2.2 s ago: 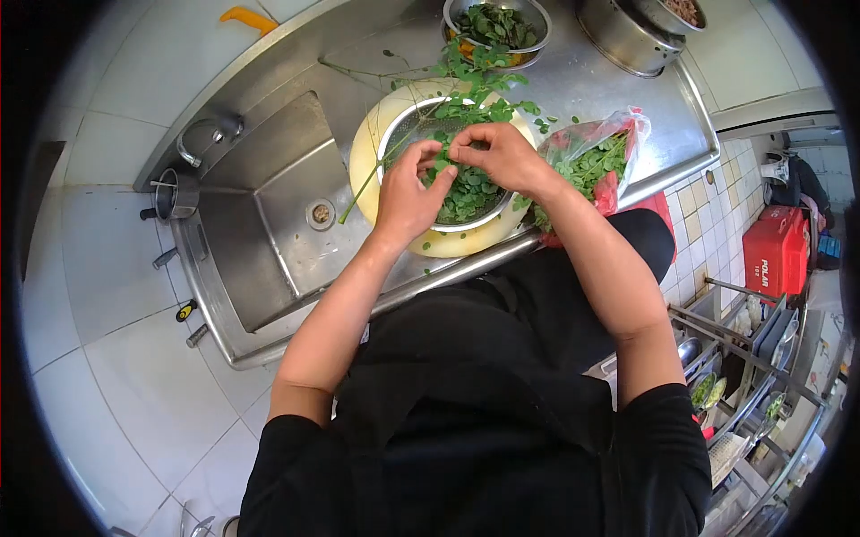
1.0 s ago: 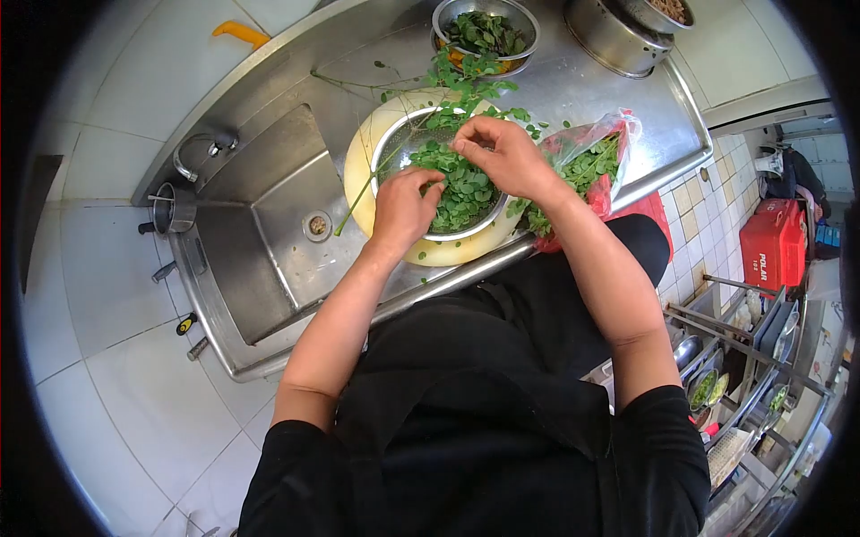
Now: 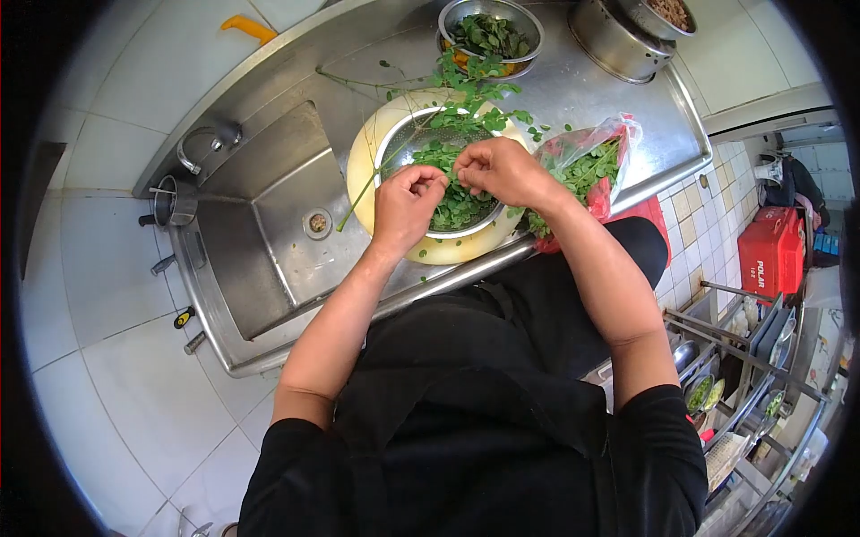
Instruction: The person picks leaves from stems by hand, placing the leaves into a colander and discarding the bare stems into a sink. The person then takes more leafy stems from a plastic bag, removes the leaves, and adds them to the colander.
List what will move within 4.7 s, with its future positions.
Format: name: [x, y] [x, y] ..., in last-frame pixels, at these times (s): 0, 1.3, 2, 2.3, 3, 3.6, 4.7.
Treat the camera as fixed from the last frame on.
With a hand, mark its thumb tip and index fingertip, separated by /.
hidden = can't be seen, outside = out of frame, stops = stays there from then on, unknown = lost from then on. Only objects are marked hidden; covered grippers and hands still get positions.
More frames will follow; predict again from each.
small leafy sprig: [450, 177] [437, 163] [456, 147] [455, 150] hidden hidden hidden
left hand: [446, 181]/[443, 177] [426, 167]/[422, 166] [457, 158]/[454, 156] [457, 158]/[455, 157] [307, 391]/[302, 375] [455, 188]/[455, 175] [334, 349]/[328, 342]
right hand: [465, 176]/[461, 174] [477, 166]/[475, 159] [466, 142]/[460, 137] [462, 144]/[459, 138] [492, 178]/[494, 175] [472, 184]/[475, 178] [480, 192]/[484, 189]

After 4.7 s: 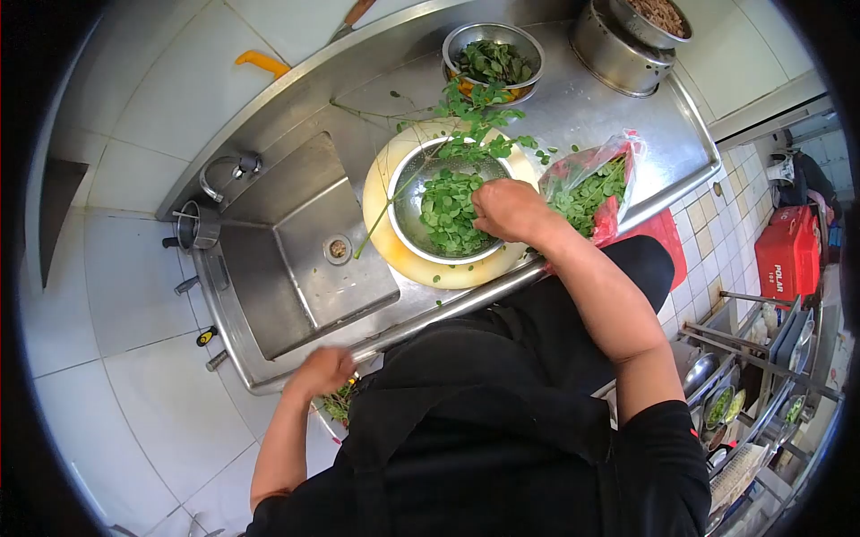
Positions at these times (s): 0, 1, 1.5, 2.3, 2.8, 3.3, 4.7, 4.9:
long branched leafy stem: [446, 145] [459, 131] [481, 154] [466, 135] [435, 131] [394, 137] [453, 161] [453, 161]
left hand: [352, 369]/[347, 362] [424, 156]/[414, 159] [431, 168]/[423, 160] [428, 180]/[425, 184] [402, 184]/[400, 188] [362, 192]/[362, 195] [463, 191]/[466, 175] [460, 191]/[461, 185]
right hand: [487, 218]/[491, 215] [491, 166]/[506, 146] [457, 192]/[465, 151] [465, 186]/[467, 186] [477, 187]/[480, 185] [482, 191]/[483, 189] [475, 185]/[470, 178] [473, 187]/[470, 181]

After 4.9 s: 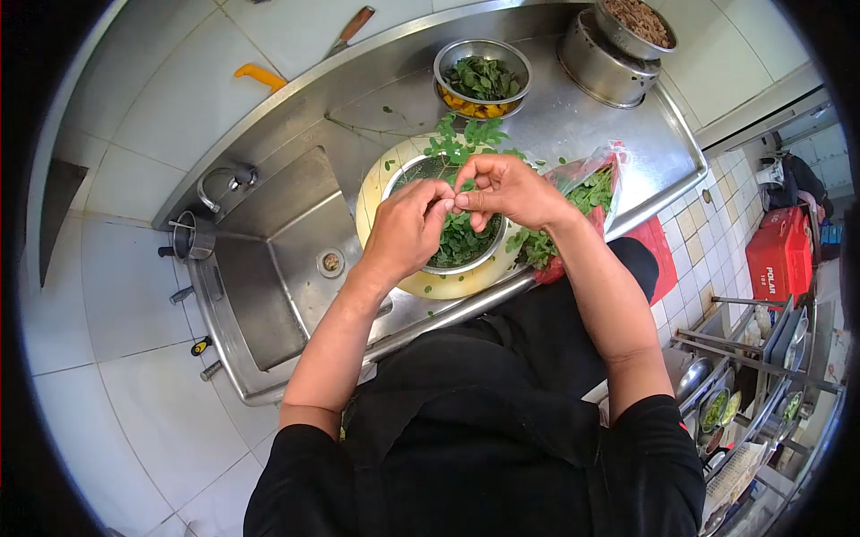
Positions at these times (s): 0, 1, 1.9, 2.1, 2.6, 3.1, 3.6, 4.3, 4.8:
long branched leafy stem: [438, 156] [438, 156] [438, 156] [438, 156] [438, 156] [445, 161] [417, 159] [441, 200] [438, 221]
left hand: [449, 202]/[450, 196] [307, 433]/[298, 421] [422, 209]/[427, 191] [394, 194]/[396, 185] [427, 171]/[424, 167] [439, 175]/[438, 175] [412, 170]/[410, 170] [424, 203]/[429, 196] [417, 225]/[422, 216]
right hand: [461, 198]/[459, 193] [460, 212]/[449, 200] [472, 206]/[459, 195] [485, 206]/[466, 195] [472, 206]/[467, 199] [484, 198]/[482, 191] [486, 153]/[486, 149] [450, 212]/[451, 186] [456, 213]/[454, 209]

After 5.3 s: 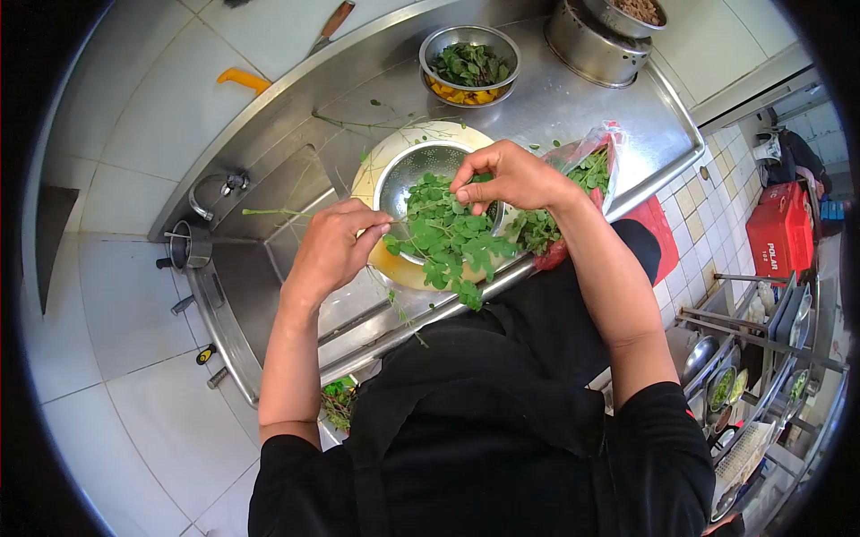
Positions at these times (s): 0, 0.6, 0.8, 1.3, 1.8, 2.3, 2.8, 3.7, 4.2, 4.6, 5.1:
long branched leafy stem: [400, 228] [341, 243] [325, 223] [372, 203] [431, 191] [419, 194] [375, 201] [316, 178] [341, 180] [393, 164] [402, 164]
left hand: [386, 230]/[390, 220] [328, 243]/[329, 234] [309, 244]/[308, 232] [354, 213]/[353, 209] [427, 204]/[421, 198] [408, 205]/[403, 198] [367, 213]/[363, 209] [319, 182]/[315, 180] [342, 185]/[338, 184] [403, 160]/[398, 162] [454, 182]/[445, 164]
right hand: [461, 195]/[457, 192] [470, 169]/[461, 167] [466, 163]/[452, 159] [461, 160]/[454, 150] [438, 216]/[435, 193] [446, 194]/[445, 190] [462, 193]/[461, 189] [479, 177]/[452, 162] [448, 223]/[453, 210] [466, 210]/[470, 207] [480, 206]/[483, 203]

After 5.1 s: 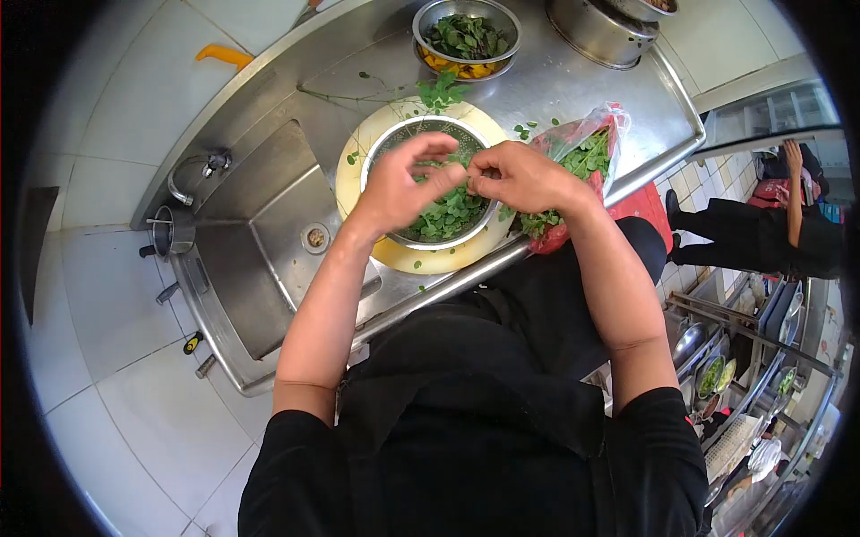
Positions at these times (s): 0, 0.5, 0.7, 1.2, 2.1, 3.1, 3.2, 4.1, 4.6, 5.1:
left hand: [450, 161]/[440, 141] [449, 177]/[449, 167] [432, 174]/[432, 165] [458, 179]/[457, 163] [329, 340]/[341, 333] [449, 171]/[451, 160] [445, 170]/[447, 161] [440, 173]/[437, 155] [435, 161]/[433, 156] [341, 247]/[343, 255]
right hand: [477, 187]/[480, 184] [477, 184]/[482, 182] [490, 180]/[495, 176] [487, 183]/[493, 178] [452, 171]/[450, 163] [465, 171]/[461, 165] [464, 170]/[460, 165] [468, 155]/[465, 155] [464, 162]/[463, 160] [469, 166]/[467, 158]

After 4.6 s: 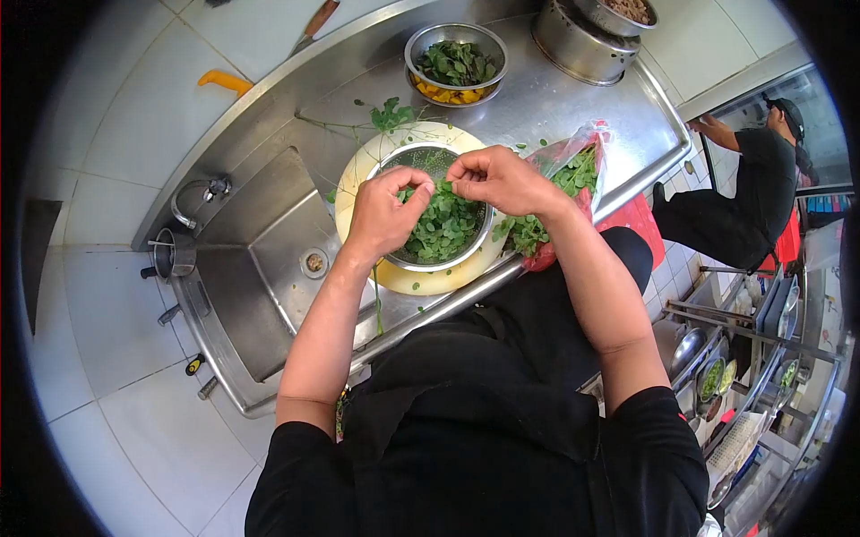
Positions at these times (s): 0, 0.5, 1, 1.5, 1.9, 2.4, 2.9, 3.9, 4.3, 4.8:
long branched leafy stem: [380, 166] [380, 166] [380, 166] [380, 166] [380, 166] [380, 166] [383, 180] [377, 235] [373, 253] [369, 263]
left hand: [430, 187]/[428, 182] [343, 270]/[345, 277] [304, 403]/[302, 402] [385, 144]/[374, 141] [408, 151]/[400, 146] [398, 156]/[391, 151] [384, 181]/[375, 172] [372, 240]/[373, 230] [362, 261]/[365, 249] [355, 274]/[357, 263]
right hand: [457, 186]/[456, 185] [462, 190]/[460, 182] [435, 206]/[432, 198] [442, 205]/[442, 201] [442, 199]/[441, 198] [448, 190]/[448, 184] [469, 168]/[469, 159] [436, 207]/[434, 205] [442, 213]/[438, 212] [447, 211]/[442, 211]

